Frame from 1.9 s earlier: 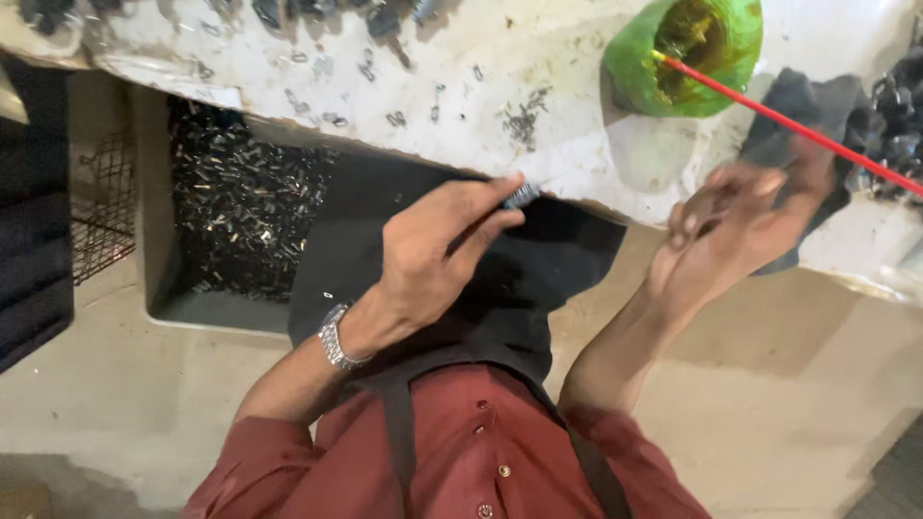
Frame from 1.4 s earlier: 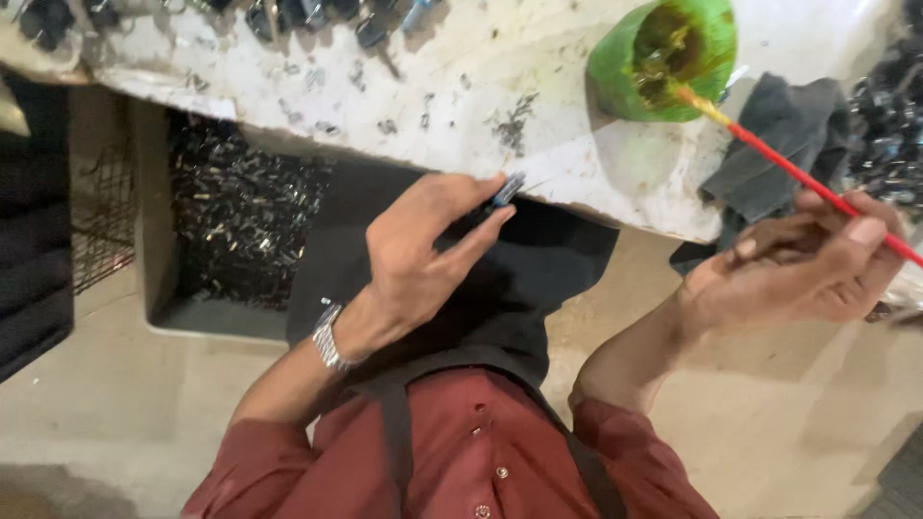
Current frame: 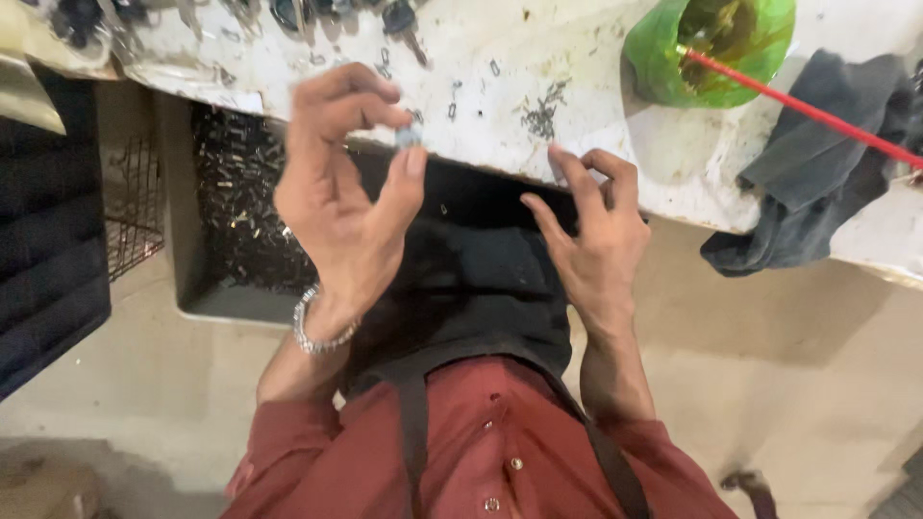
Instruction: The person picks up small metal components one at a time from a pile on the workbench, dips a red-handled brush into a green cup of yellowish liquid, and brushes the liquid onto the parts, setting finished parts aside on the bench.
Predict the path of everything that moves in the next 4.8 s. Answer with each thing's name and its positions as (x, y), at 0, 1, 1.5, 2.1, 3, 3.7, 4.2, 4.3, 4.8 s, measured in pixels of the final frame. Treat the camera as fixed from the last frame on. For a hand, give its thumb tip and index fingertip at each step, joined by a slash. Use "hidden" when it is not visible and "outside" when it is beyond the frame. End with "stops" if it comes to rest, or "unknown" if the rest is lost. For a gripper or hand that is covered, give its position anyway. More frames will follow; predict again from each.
red-handled brush: (818, 114) (818, 114) (818, 114) (818, 114) (886, 152) (805, 192) (737, 106) stops
lock cylinder with key: (408, 133) (486, 165) (527, 202) (563, 214) (537, 196) (528, 185) hidden hidden hidden
left hand: (417, 143)/(396, 118) (486, 187)/(481, 137) (524, 215)/(521, 179) (535, 240)/(547, 211) (528, 209)/(527, 170) (521, 193)/(512, 153) (432, 40)/(416, 15) (437, 85)/(426, 74) (434, 74)/(421, 34)
right hand: (527, 198)/(559, 148) (557, 169)/(572, 132) (586, 212)/(597, 205) (570, 225)/(590, 222) (919, 198)/(873, 179) (853, 237)/(814, 209) (643, 177)/(642, 177) (607, 183)/(615, 173) (584, 152)/(601, 144)

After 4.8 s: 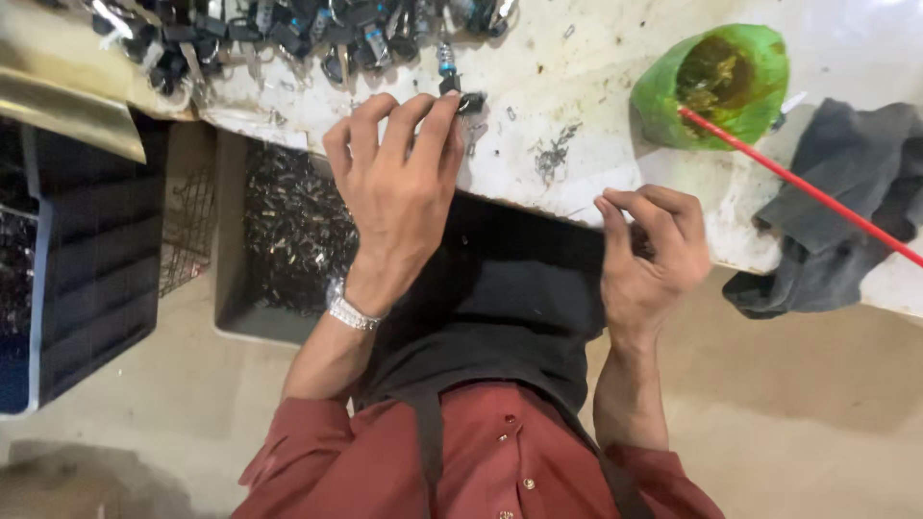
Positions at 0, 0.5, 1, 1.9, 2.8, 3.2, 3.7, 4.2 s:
lock cylinder with key: (447, 68) (453, 77) (523, 97) (581, 196) (567, 219) (571, 228) (579, 223) (573, 220)
left hand: (459, 121)/(448, 88) (474, 103)/(430, 79) (534, 124)/(533, 90) (558, 241)/(565, 214) (563, 248)/(559, 210) (563, 253)/(560, 225) (555, 254)/(559, 233) (547, 257)/(555, 238)
right hand: (597, 192)/(612, 185) (590, 228)/(591, 216) (616, 208)/(615, 202) (592, 197)/(602, 194) (597, 220)/(601, 214) (593, 223)/(600, 224) (591, 236)/(600, 232) (586, 229)/(595, 223)

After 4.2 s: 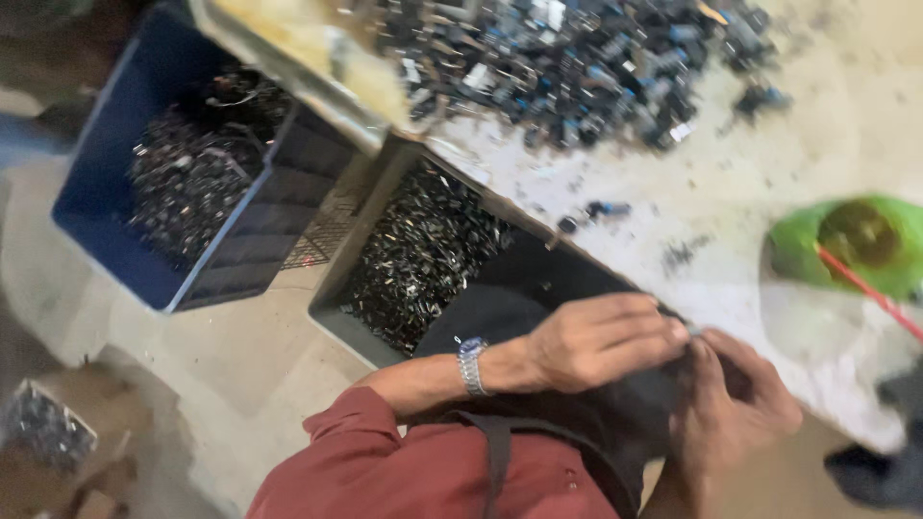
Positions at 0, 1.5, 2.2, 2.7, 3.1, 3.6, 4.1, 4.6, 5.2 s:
red-handled brush: (897, 313) (897, 313) (897, 313) outside (841, 419) outside outside stops
lock cylinder with key: (598, 211) (714, 312) (701, 329) (733, 341) (728, 311) (596, 255) hidden hidden hidden
lock cylinder with key: (760, 99) hidden hidden hidden hidden hidden hidden (676, 305) (685, 346)
left hand: (657, 350)/(674, 334) (621, 315)/(627, 298) (643, 364)/(654, 352) (654, 353)/(667, 358) (666, 330)/(683, 333) (544, 265)/(549, 250) unknown
right hand: (696, 348)/(707, 345) (677, 360)/(693, 358) (673, 370)/(694, 374) outside (921, 496)/(868, 466) outside (694, 281)/(721, 246) (726, 340)/(732, 330) (694, 360)/(709, 362)

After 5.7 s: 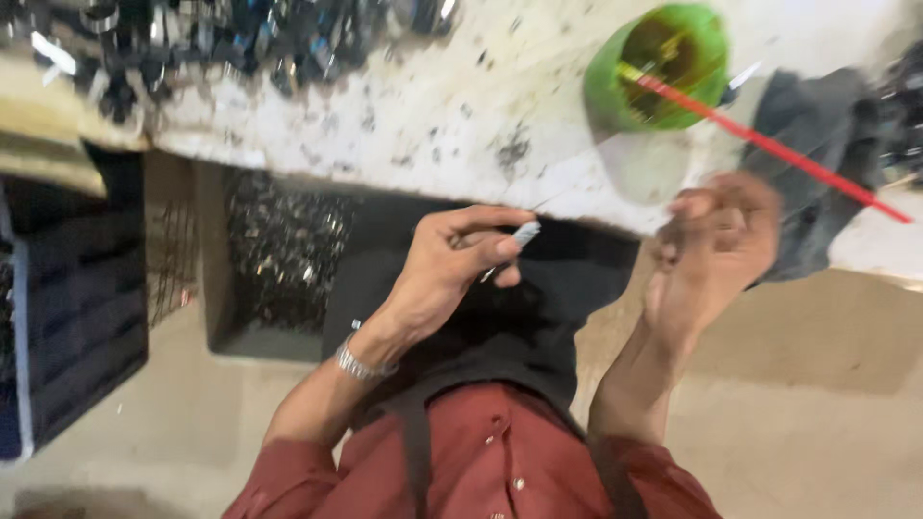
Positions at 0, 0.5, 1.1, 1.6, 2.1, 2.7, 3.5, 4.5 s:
red-handled brush: (764, 144) (677, 227) (719, 152) (751, 155) (751, 155) (751, 155) hidden hidden
lock cylinder with key: (522, 235) (524, 207) (347, 211) hidden hidden hidden hidden hidden
lock cylinder with key: hidden hidden hidden (444, 60) (437, 69) (421, 86) (463, 157) (534, 160)
left hand: (517, 244)/(529, 224) (502, 204)/(521, 212) (354, 224)/(340, 208) (435, 103)/(445, 57) (446, 79)/(424, 41) (423, 104)/(403, 77) (466, 183)/(458, 142) (513, 217)/(510, 183)
right hand: (675, 195)/(700, 185) (736, 242)/(706, 233) (734, 177)/(734, 159) (519, 231)/(539, 179) (558, 181)/(564, 172) (533, 216)/(541, 181) (511, 177)/(511, 143) (544, 110)/(541, 111)

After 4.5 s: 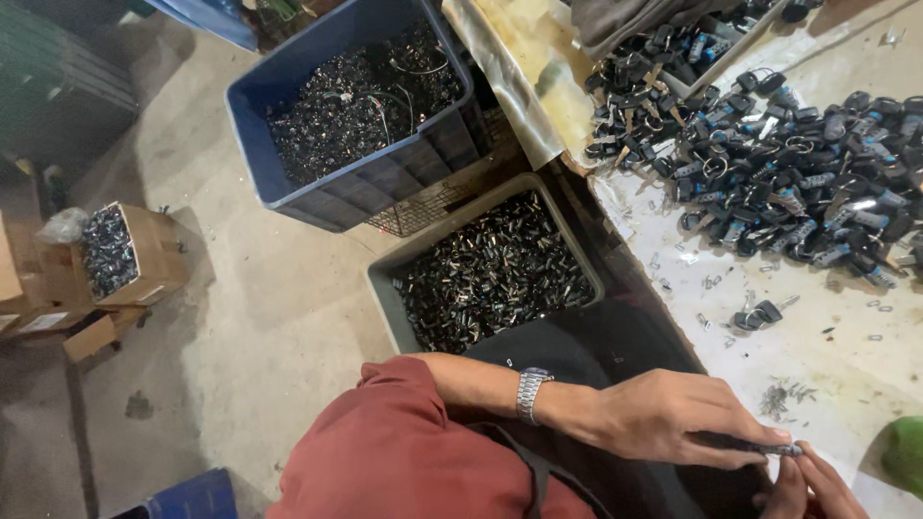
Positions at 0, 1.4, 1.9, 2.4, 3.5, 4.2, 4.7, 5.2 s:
lock cylinder with key: (772, 448) (810, 467) (702, 372) hidden hidden hidden hidden hidden
pair of black-headed keys: (759, 314) (759, 314) (759, 314) (713, 335) hidden hidden hidden hidden
pile of lock cylinders with keys: (800, 180) (800, 180) (800, 180) (800, 180) (849, 220) (886, 224) (869, 227) (779, 299)
left hand: (745, 466)/(776, 446) (793, 477)/(824, 446) (694, 379)/(717, 356) (717, 333)/(731, 321) (841, 289)/(842, 183) outside (870, 140)/(884, 85) (801, 181)/(808, 157)
right hand: (796, 425)/(791, 422) outside outside (715, 464)/(803, 453) (772, 512)/(789, 499) outside/(798, 518) outside outside/(801, 506)

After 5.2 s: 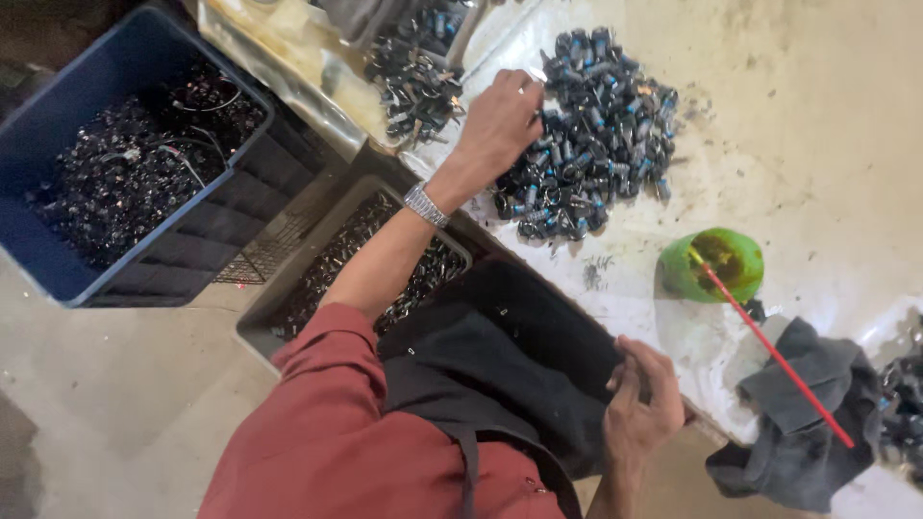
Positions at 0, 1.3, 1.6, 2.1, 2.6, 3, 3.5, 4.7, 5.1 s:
red-handled brush: (772, 349) (772, 349) (824, 374) (750, 391) (810, 418) (772, 343) stops
lock cylinder with key: hidden (590, 320) (603, 318) (607, 313) (561, 296) hidden hidden hidden hidden
lock cylinder with key: hidden hidden hidden hidden hidden hidden hidden (569, 232) (591, 314)
left hand: (543, 114)/(539, 96) (585, 333)/(589, 303) (592, 328)/(602, 297) (601, 327)/(605, 296) (565, 302)/(568, 276) (555, 261)/(566, 230) (559, 273)/(566, 247) (565, 253)/(585, 228) (592, 333)/(604, 302)
right hand: (629, 359)/(627, 343) (722, 373)/(733, 374) (843, 414)/(814, 398) (824, 462)/(784, 448) (870, 503)/(837, 461) (648, 356)/(650, 352) (613, 353)/(618, 348) (631, 333)/(638, 330) (611, 353)/(620, 345)

